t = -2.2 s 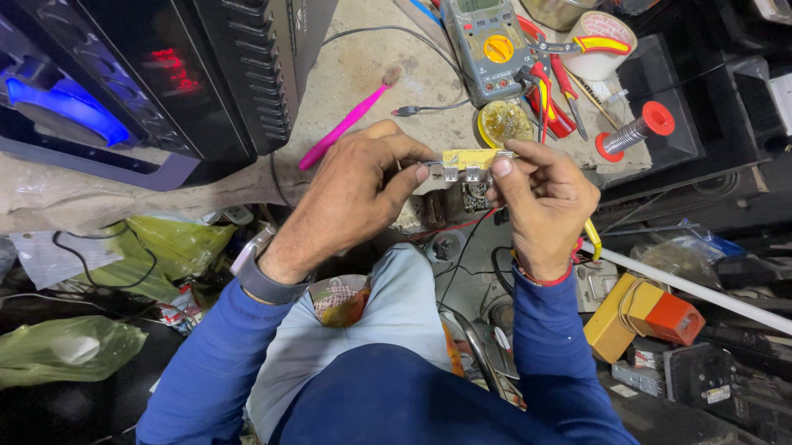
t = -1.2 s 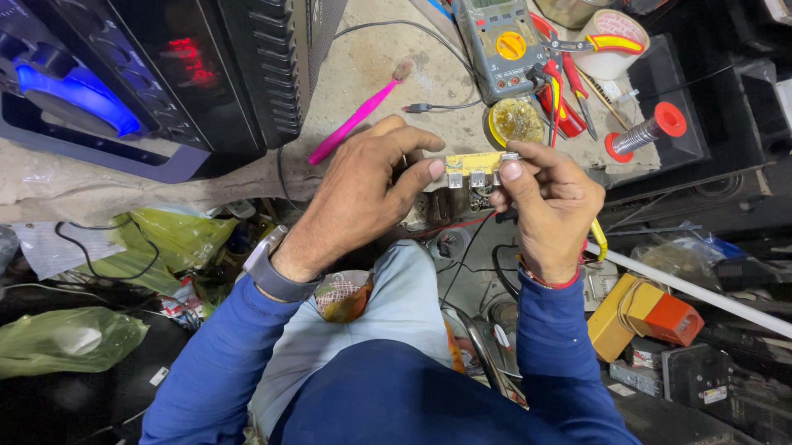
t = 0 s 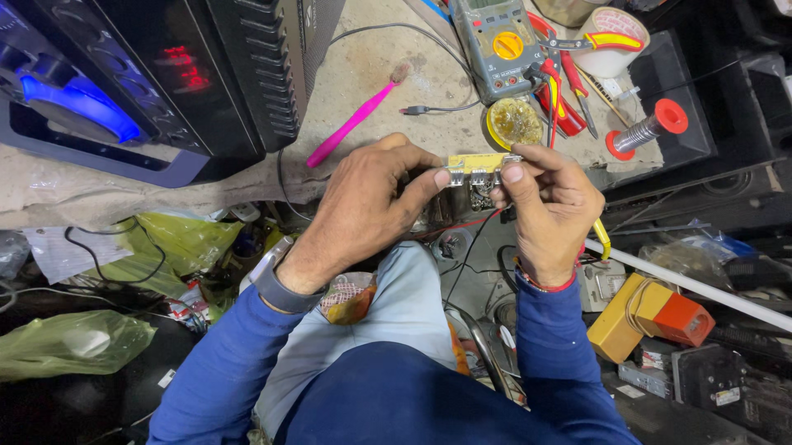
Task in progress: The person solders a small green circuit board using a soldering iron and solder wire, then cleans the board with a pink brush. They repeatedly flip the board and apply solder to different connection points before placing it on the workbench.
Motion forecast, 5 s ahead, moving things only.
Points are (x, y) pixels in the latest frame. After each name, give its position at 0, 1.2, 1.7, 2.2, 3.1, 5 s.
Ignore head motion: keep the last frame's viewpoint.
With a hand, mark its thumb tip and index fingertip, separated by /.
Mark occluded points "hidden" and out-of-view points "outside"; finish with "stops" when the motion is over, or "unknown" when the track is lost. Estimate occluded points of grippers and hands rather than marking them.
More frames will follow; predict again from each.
small yellow USB circuit board with cable: (478, 166) outside hidden hidden hidden hidden
left hand: (444, 177)/(436, 171) (434, 129)/(425, 64) (380, 151)/(344, 81) (383, 149)/(355, 100) (384, 145)/(355, 98) (377, 160)/(357, 118)
right hand: (511, 167)/(518, 148) outside outside outside outside outside

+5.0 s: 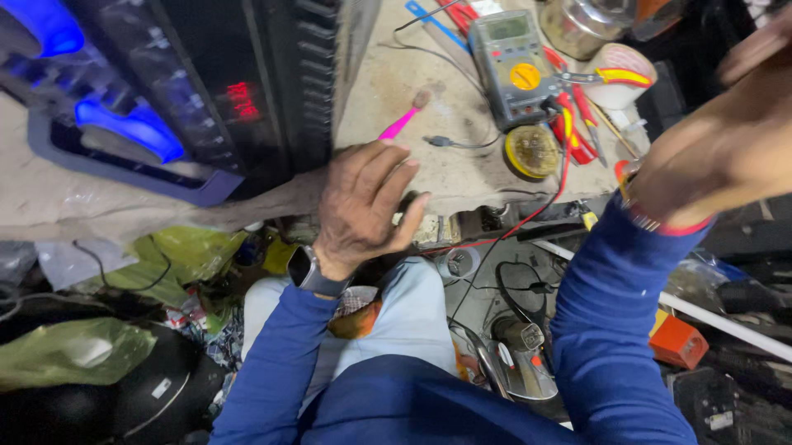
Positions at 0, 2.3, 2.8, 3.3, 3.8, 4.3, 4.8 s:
black wireless microphone: hidden hidden hidden hidden hidden outside (388, 349)
left hand: (422, 194)/(413, 159) outside unknown

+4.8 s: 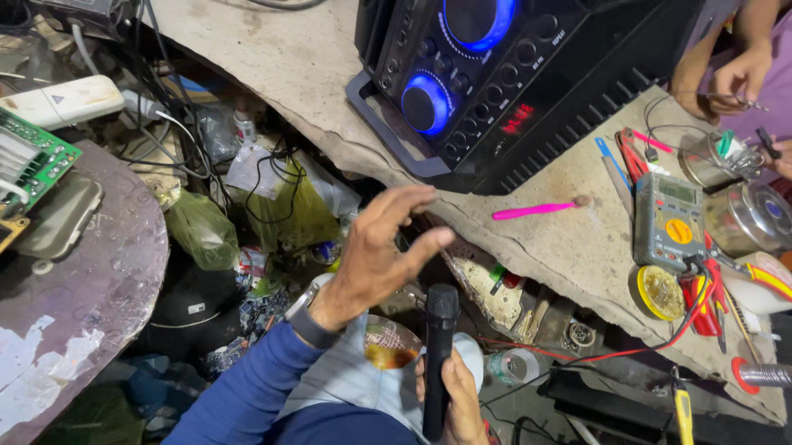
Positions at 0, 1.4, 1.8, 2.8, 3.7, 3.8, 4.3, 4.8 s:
black wireless microphone: (438, 358) (417, 342) (415, 333) (422, 340) (412, 342) stops
left hand: (448, 236)/(432, 190) (468, 114)/(436, 66) (471, 113)/(438, 60) outside outside outside outside outside
right hand: (452, 361)/(427, 351) (423, 348)/(406, 340) (422, 338)/(404, 335) (429, 339)/(414, 347) (418, 346)/(400, 351) (418, 347)/(400, 351) (421, 345)/(401, 349) (423, 340)/(404, 347)

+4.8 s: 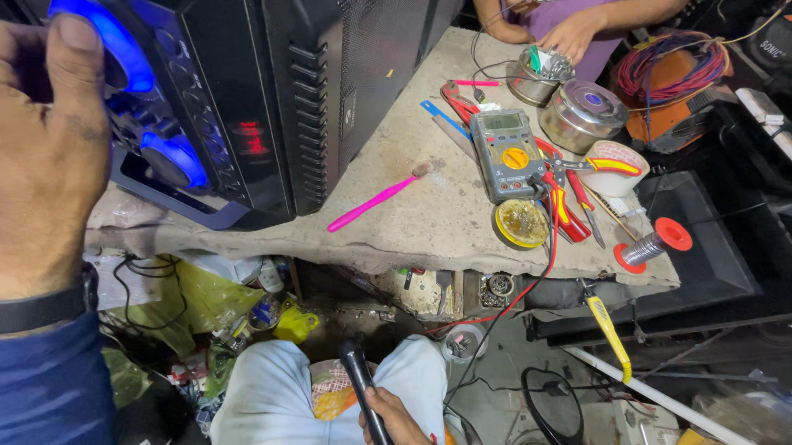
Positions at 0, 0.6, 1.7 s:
left hand: (76, 79)/(83, 82) (119, 135)/(82, 113) (304, 397)/(275, 365)

